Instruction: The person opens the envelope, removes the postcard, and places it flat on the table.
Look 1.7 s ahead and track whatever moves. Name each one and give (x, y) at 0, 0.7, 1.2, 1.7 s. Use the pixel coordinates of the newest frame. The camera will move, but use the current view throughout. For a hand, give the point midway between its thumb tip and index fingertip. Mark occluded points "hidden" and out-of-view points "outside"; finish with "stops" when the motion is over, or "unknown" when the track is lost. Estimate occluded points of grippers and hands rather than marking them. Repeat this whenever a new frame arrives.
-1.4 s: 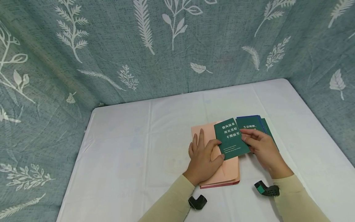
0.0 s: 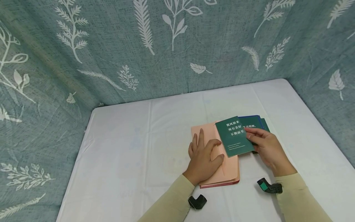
green postcard with white text: (235, 136) (243, 130) (248, 131) (251, 133)
right hand: (235, 131) (245, 126) (251, 126) (255, 127)

